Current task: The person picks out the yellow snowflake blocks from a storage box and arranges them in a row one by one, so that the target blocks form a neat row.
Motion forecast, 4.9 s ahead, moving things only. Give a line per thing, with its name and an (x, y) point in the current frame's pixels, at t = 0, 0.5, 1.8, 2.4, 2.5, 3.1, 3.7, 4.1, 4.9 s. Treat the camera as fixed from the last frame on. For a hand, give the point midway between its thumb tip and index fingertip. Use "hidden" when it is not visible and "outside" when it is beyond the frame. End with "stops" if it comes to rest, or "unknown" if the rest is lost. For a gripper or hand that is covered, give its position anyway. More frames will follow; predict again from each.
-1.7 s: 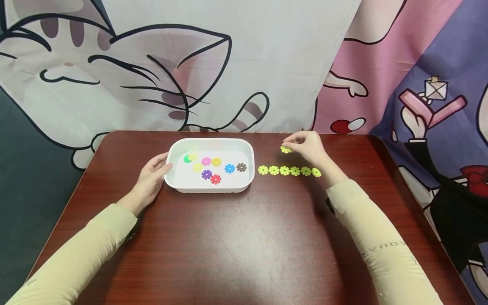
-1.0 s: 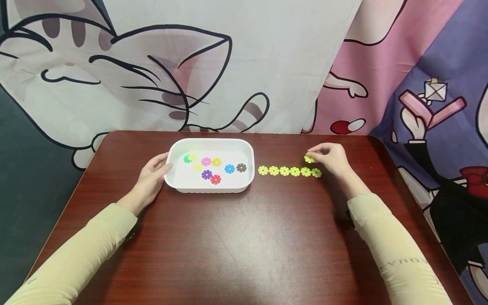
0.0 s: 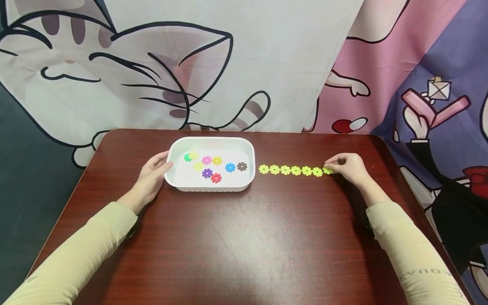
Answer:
right hand: (327, 166) (327, 168) (327, 166) (319, 157) (315, 156) (286, 148) (256, 148) (243, 149) (217, 156)

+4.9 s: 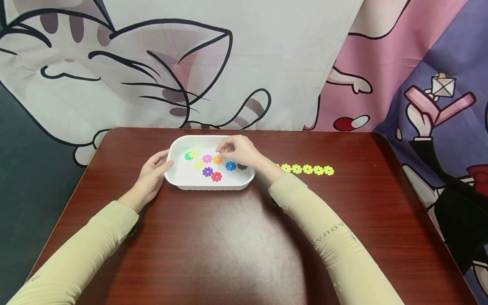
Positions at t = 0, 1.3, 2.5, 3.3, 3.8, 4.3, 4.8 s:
yellow snowflake block: (199, 165) (199, 165) (199, 165) (199, 166) (197, 160) (202, 155) (217, 147)
right hand: (217, 154) (195, 162) (196, 165) (195, 165) (194, 158) (201, 152) (217, 144)

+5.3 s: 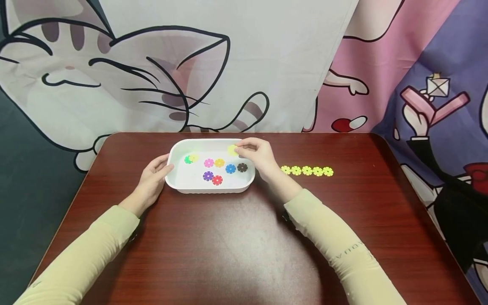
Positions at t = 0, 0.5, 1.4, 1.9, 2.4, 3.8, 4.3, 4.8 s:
yellow snowflake block: (233, 150) (251, 153) (294, 159) (315, 162) (332, 168) (338, 172) stops
right hand: (235, 147) (254, 150) (297, 155) (318, 159) (336, 165) (342, 170) stops

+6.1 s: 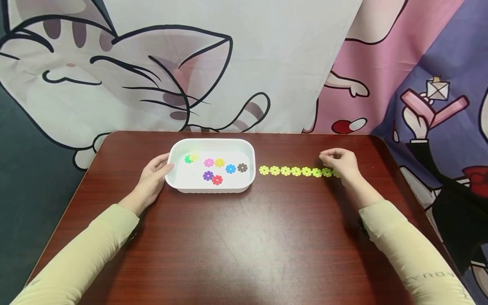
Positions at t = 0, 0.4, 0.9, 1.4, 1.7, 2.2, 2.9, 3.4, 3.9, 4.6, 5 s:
right hand: (321, 155) (306, 147) (285, 141) (265, 141) (253, 144) (229, 148) (207, 151) (197, 152) (192, 153) (191, 157) (192, 160)

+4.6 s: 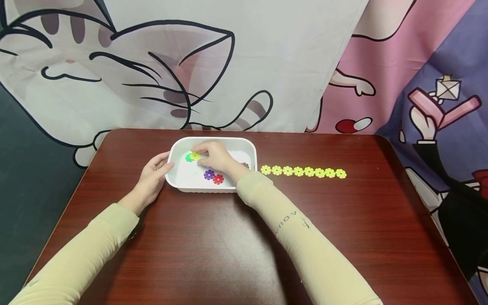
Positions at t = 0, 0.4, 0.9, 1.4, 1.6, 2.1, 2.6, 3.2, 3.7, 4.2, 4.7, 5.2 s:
yellow snowflake block: (196, 157) (196, 159) (195, 157) (194, 157) (193, 157) (193, 151) (192, 149) (212, 145) (236, 144) (261, 143) (286, 146) (310, 152)
right hand: (192, 155) (193, 159) (193, 158) (192, 154) (191, 153) (190, 147) (191, 145) (211, 140) (235, 139) (261, 137) (288, 140) (313, 147)

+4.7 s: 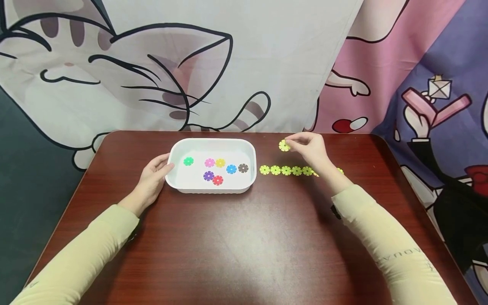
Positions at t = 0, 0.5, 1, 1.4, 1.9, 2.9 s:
yellow snowflake block: (284, 146) (307, 152) (331, 157) (348, 165) (353, 171) (349, 172)
right hand: (286, 140) (310, 146) (332, 153) (350, 160) (355, 169) (351, 169)

